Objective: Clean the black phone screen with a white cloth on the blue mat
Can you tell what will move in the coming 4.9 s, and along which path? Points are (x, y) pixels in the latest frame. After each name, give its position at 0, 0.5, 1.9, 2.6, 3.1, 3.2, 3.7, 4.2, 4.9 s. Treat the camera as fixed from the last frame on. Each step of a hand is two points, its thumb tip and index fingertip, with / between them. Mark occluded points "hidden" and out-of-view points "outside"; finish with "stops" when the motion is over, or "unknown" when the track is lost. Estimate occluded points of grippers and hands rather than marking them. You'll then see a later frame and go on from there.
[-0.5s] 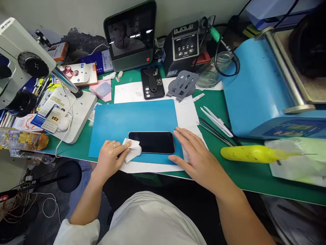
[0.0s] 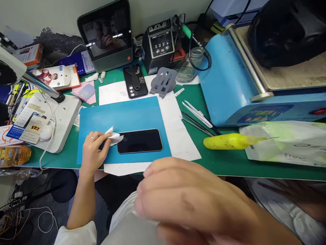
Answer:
white cloth: (113, 137) (104, 139) hidden hidden hidden hidden hidden hidden hidden
left hand: (109, 138)/(112, 135) (103, 137)/(104, 139) (127, 151)/(125, 130) (127, 150)/(125, 129) (128, 151)/(124, 128) (128, 151)/(124, 128) (128, 151)/(125, 128) (129, 151)/(126, 130) (129, 152)/(126, 131)

